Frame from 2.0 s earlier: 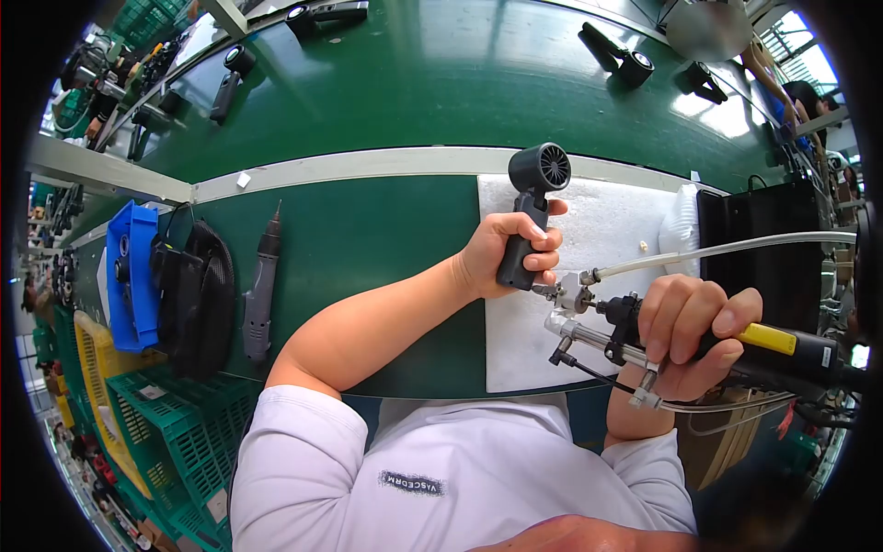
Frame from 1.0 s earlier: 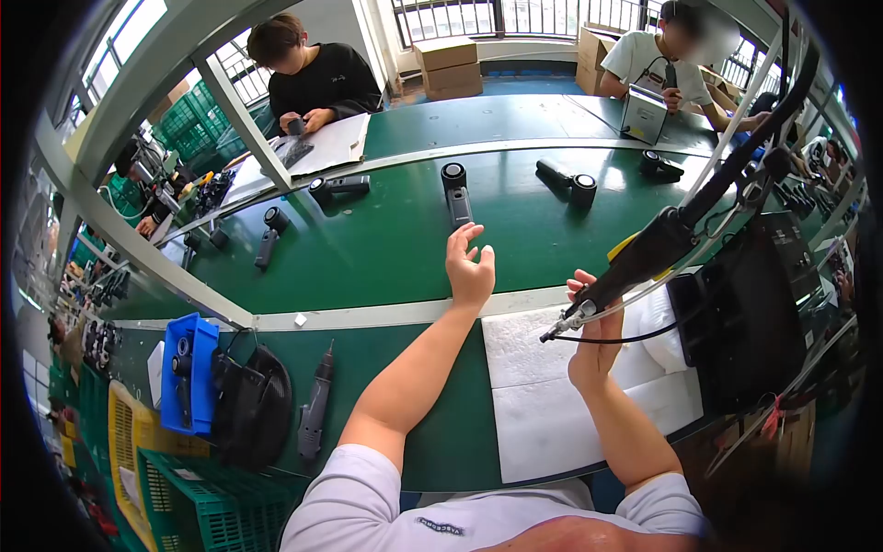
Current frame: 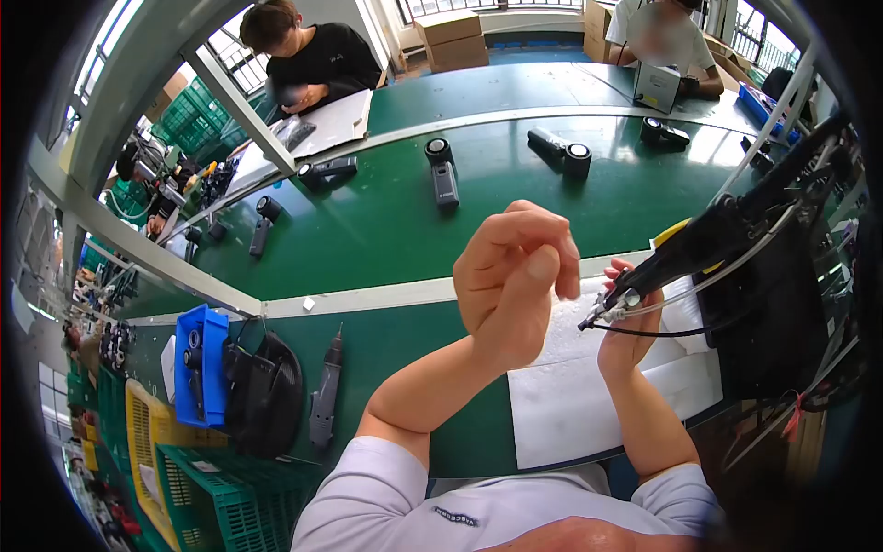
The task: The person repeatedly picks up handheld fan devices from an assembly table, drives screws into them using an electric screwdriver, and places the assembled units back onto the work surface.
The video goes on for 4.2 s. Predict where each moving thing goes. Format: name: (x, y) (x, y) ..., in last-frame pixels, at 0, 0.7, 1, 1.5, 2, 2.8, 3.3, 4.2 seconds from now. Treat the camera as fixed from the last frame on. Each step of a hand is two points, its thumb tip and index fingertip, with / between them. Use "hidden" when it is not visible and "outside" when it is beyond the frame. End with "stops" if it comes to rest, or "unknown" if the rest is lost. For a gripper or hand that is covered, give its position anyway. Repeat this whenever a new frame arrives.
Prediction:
left hand: (537, 248)/(553, 227) (404, 386)/(415, 385) (396, 417)/(405, 417) (401, 426)/(411, 424) (361, 427)/(371, 420) (411, 476)/(423, 470) (559, 264)/(547, 276) (564, 262)/(553, 274)
right hand: (638, 299)/(636, 267) (623, 302)/(654, 260) (630, 304)/(654, 260) (634, 298)/(658, 256) (645, 297)/(661, 256) (648, 296)/(644, 266) (647, 296)/(648, 268) (645, 298)/(642, 274)

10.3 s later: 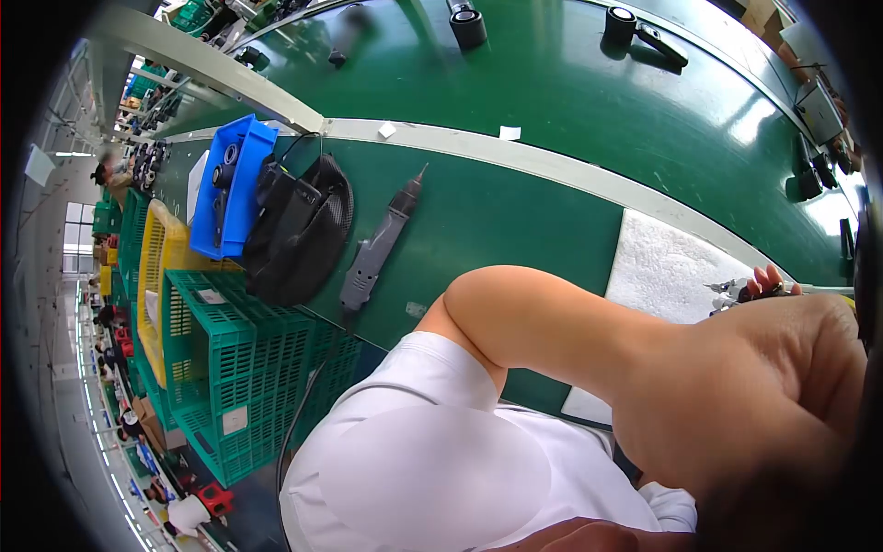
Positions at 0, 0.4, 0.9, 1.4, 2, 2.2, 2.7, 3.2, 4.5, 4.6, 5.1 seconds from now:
black and yellow auto-feed electric screwdriver: hidden hidden hidden hidden (819, 321) (816, 319) (819, 314) hidden (818, 314) (818, 314) (806, 297)

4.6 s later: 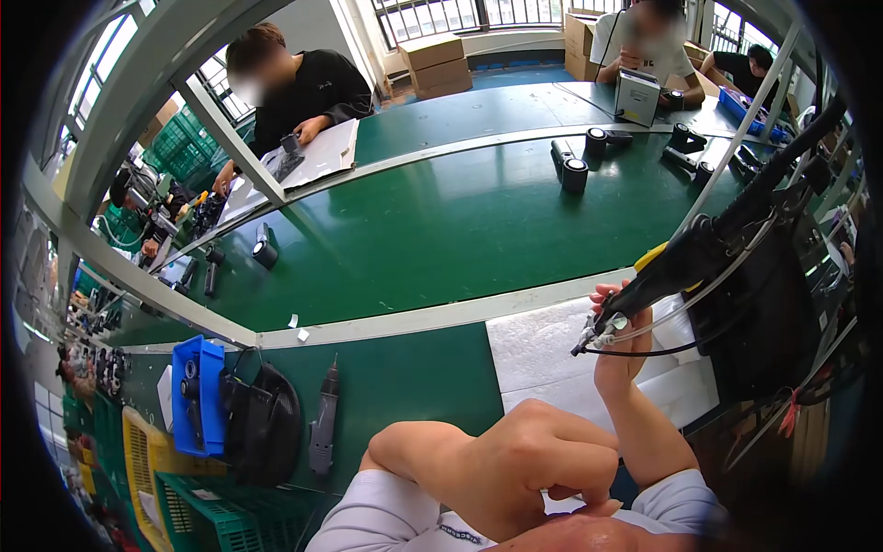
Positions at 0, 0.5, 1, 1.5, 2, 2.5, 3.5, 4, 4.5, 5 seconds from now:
black handheld fan: (567, 164) (567, 164) (567, 164) (579, 194) (541, 361) (528, 368) stops
black and yellow auto-feed electric screwdriver: (660, 276) (640, 275) (609, 260) (612, 252) (673, 304) (682, 384) (623, 386) (664, 379) (645, 373) (629, 383)
left hand: (600, 506)/(566, 497) (552, 304)/(531, 333) (571, 194)/(534, 178) (544, 185)/(536, 187) (548, 348)/(550, 334) (556, 367)/(554, 350) (551, 366)/(552, 351) stops
right hand: (623, 318)/(622, 283) (622, 319)/(621, 290) (626, 322)/(637, 287) (623, 321)/(636, 287) (632, 332)/(643, 297) (734, 414)/(718, 356) (653, 418)/(644, 369) (714, 412)/(700, 353) (685, 401)/(674, 346) (649, 409)/(649, 368)

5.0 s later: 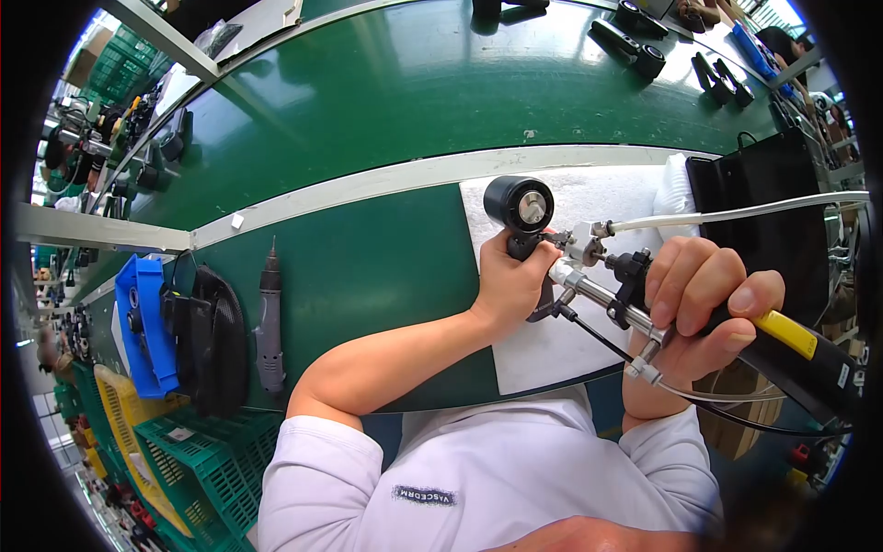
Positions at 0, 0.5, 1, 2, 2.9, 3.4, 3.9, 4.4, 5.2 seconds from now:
black handheld fan: (528, 248) (533, 214) (522, 218) (519, 216) (515, 216) (452, 135) (337, 62) (281, 101) (281, 101)
black handheld fan: (629, 48) (629, 48) (629, 48) (629, 48) (629, 48) (629, 48) (629, 48) (494, 47) (492, 238)
black and yellow auto-feed electric screwdriver: (717, 312) (789, 339) (730, 328) (747, 336) (697, 313) (776, 291) (674, 106) (682, 133) (750, 290)
left hand: (553, 244)/(553, 239) (553, 195)/(553, 199) (541, 233)/(554, 203) (526, 227)/(556, 204) (523, 227)/(547, 202) (465, 155)/(462, 118) (370, 61)/(348, 27) (521, 47)/(537, 23) (550, 266)/(540, 241)
right hand: (749, 364)/(743, 295) (835, 378)/(834, 320) (791, 374)/(784, 301) (800, 382)/(800, 314) (743, 345)/(719, 289) (769, 341)/(745, 231) (669, 210)/(695, 161) (680, 220)/(701, 171) (691, 290)/(712, 252)

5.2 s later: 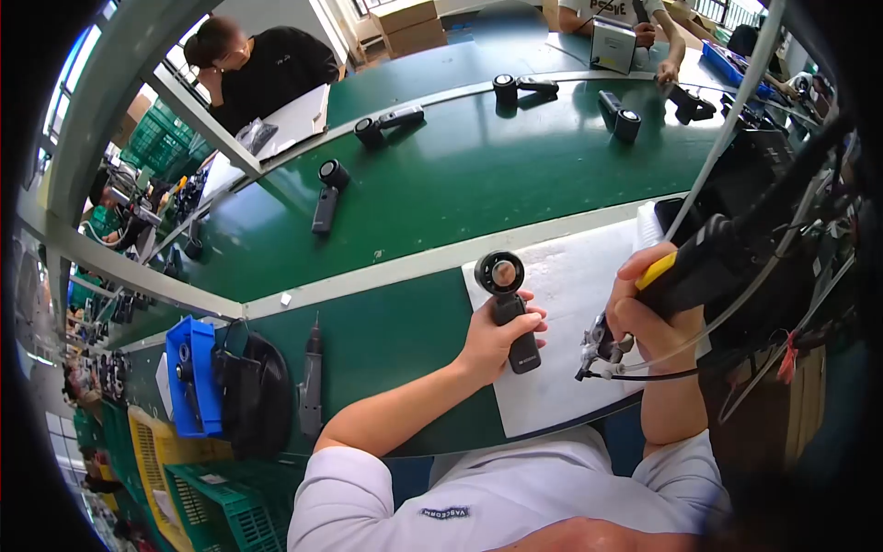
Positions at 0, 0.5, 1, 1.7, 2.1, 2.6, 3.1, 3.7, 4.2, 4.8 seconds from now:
black handheld fan: (510, 312) (514, 313) (518, 312) (513, 308) (510, 310) (508, 311) (507, 292) (499, 287) (499, 286) (491, 286)
black and yellow auto-feed electric screwdriver: (673, 286) (643, 328) (611, 317) (683, 318) (637, 299) (596, 314) (714, 312) (625, 326) (592, 318) (651, 321)
left hand: (536, 316)/(530, 299) (535, 315)/(530, 297) (533, 314)/(528, 300) (532, 312)/(529, 291) (531, 304)/(530, 294) (525, 304)/(526, 302) (523, 288)/(522, 282) (513, 293)/(525, 274) (509, 294)/(526, 277) (495, 291)/(517, 271)
right hand: (618, 300)/(628, 267) (710, 355)/(693, 304) (664, 337)/(642, 290) (752, 351)/(729, 291) (702, 321)/(672, 265) (636, 339)/(625, 299) (786, 316)/(756, 278) (693, 344)/(665, 293) (651, 332)/(622, 297) (716, 343)/(691, 298)

